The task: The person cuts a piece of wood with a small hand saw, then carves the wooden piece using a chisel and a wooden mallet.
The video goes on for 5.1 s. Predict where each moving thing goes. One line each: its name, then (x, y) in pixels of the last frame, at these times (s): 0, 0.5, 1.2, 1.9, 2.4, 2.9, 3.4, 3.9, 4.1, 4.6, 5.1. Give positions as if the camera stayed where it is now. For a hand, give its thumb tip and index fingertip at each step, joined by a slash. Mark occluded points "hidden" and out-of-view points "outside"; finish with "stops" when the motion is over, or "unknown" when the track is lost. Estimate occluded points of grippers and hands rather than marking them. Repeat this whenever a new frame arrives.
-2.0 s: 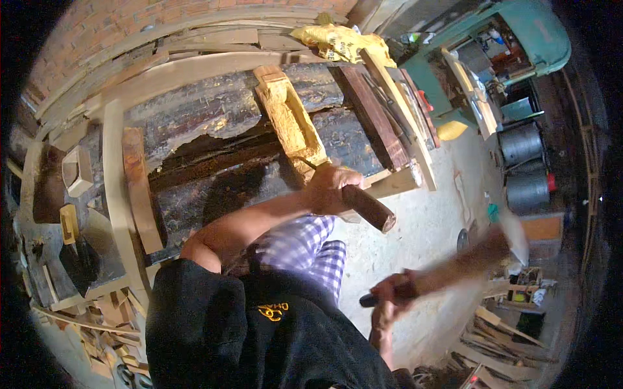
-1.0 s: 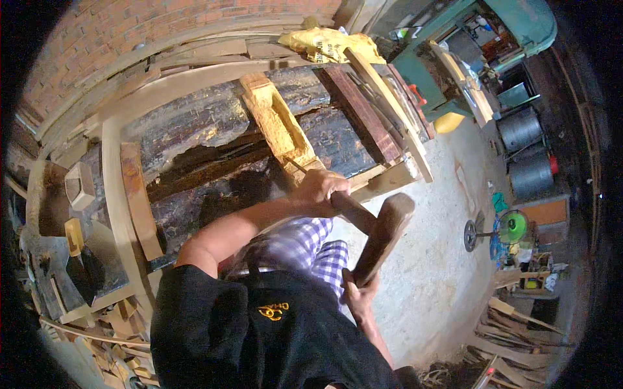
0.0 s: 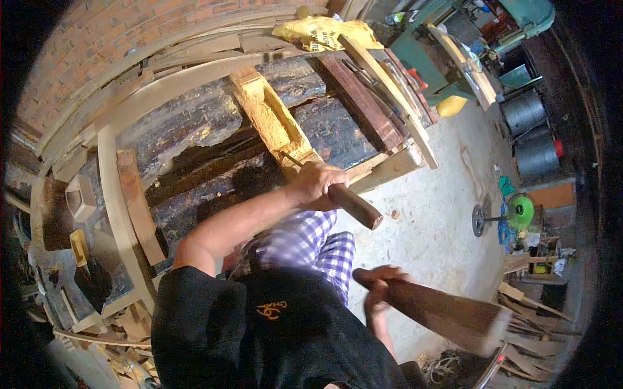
chisel with dark wooden handle: (340, 194) (344, 188) (341, 186) (347, 190) (348, 192) (342, 176) (348, 179) (341, 190) (340, 182) (343, 196) (346, 186)
dark wooden mallet: (435, 311) (379, 238) (356, 227) (428, 264) (467, 288) (472, 283) (439, 243) (481, 299) (455, 275) (436, 254) (456, 252)
left hand: (345, 198)/(340, 187) (351, 199)/(342, 185) (351, 197)/(346, 183) (356, 195)/(348, 184) (353, 196)/(345, 188) (351, 182)/(342, 174) (356, 192)/(343, 179) (346, 198)/(337, 188) (346, 192)/(335, 181) (350, 203)/(341, 192) (352, 199)/(338, 185)
right hand: (364, 271)/(371, 269) (353, 263)/(365, 257) (341, 264)/(354, 258) (369, 287)/(394, 265) (386, 297)/(397, 267) (401, 284)/(422, 258) (388, 278)/(404, 260) (403, 286)/(414, 264) (378, 295)/(398, 265) (377, 282)/(396, 264) (375, 292)/(396, 268)

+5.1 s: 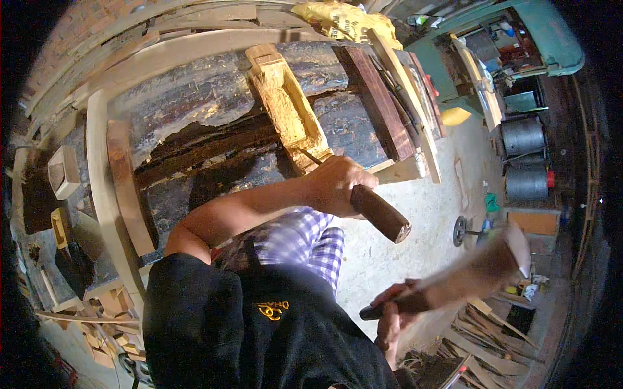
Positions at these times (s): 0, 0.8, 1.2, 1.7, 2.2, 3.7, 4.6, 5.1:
chisel with dark wooden handle: (363, 199) (353, 198) (361, 204) (361, 193) (360, 199) (358, 197) (353, 192) (354, 188)
dark wooden mallet: (456, 280) (431, 269) (422, 267) (428, 248) (451, 332) (384, 248) (425, 294) (380, 241)
left hand: (367, 213)/(356, 196) (360, 207)/(352, 193) (365, 217)/(358, 200) (368, 210)/(357, 192) (365, 214)/(356, 196) (358, 200)/(354, 193) (358, 190)/(353, 184) (359, 189)/(354, 184)
right hand: (374, 306)/(396, 285) (373, 292)/(388, 279) (372, 299)/(389, 283) (383, 296)/(402, 275) (372, 294)/(391, 280) (350, 274)/(367, 266) (365, 273)/(375, 271) (353, 265)/(365, 261)

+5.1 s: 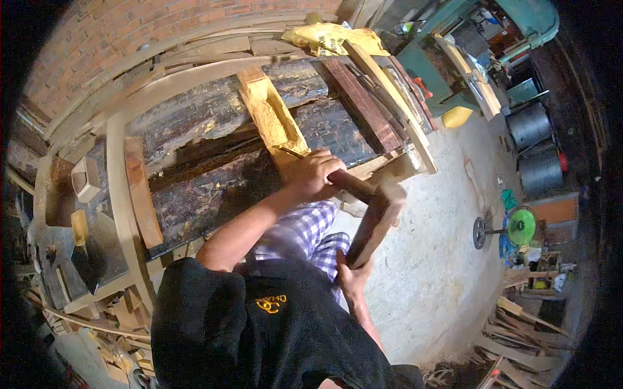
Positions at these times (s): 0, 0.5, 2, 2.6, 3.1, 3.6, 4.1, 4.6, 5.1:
chisel with dark wooden handle: (338, 178) (335, 178) (319, 193) (324, 189) (319, 183) (318, 197) (256, 198) (312, 185) (413, 264)
dark wooden mallet: (373, 230) (393, 242) (372, 257) (394, 275) (351, 235) (367, 221) (328, 112) (329, 119) (329, 119)
left hand: (343, 179)/(337, 174) (340, 179)/(337, 172) (333, 188)/(318, 179) (336, 187)/(321, 178) (332, 182)/(319, 175) (332, 191)/(319, 185) (270, 192)/(262, 189) (328, 179)/(318, 172) (418, 277)/(417, 269)
right hand: (348, 256)/(361, 252) (348, 260)/(360, 257) (336, 275)/(356, 260) (339, 273)/(353, 264) (335, 264)/(347, 255) (343, 251)/(357, 243) (329, 143)/(344, 133) (296, 206)/(297, 205) (301, 231)/(280, 231)

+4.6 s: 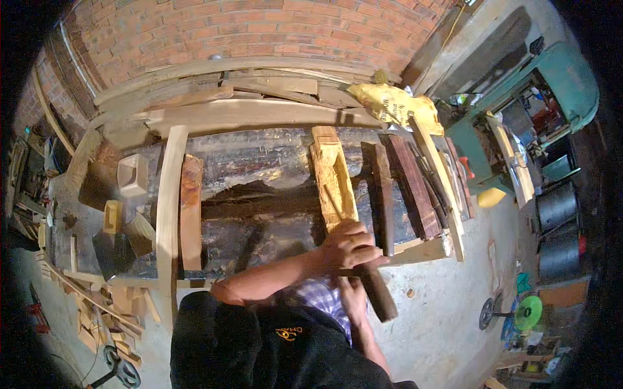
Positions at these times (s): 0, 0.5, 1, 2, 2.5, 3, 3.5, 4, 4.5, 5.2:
chisel with dark wooden handle: (364, 265) (426, 344) (407, 331) (385, 310) (387, 307) (388, 302) (393, 257) (285, 222) (283, 221) (289, 224)
left hand: (378, 262)/(373, 255) (427, 355)/(428, 348) (410, 341)/(411, 335) (381, 313)/(385, 313) (381, 312)/(385, 309) (387, 310)/(393, 306) (389, 261)/(400, 257) (291, 227)/(295, 218) stops
right hand: (337, 272)/(337, 270) (336, 295)/(316, 290) (352, 303)/(332, 294) (331, 289)/(303, 286) (324, 288)/(303, 291) (313, 279)/(299, 286) (322, 289)/(317, 294) outside unknown

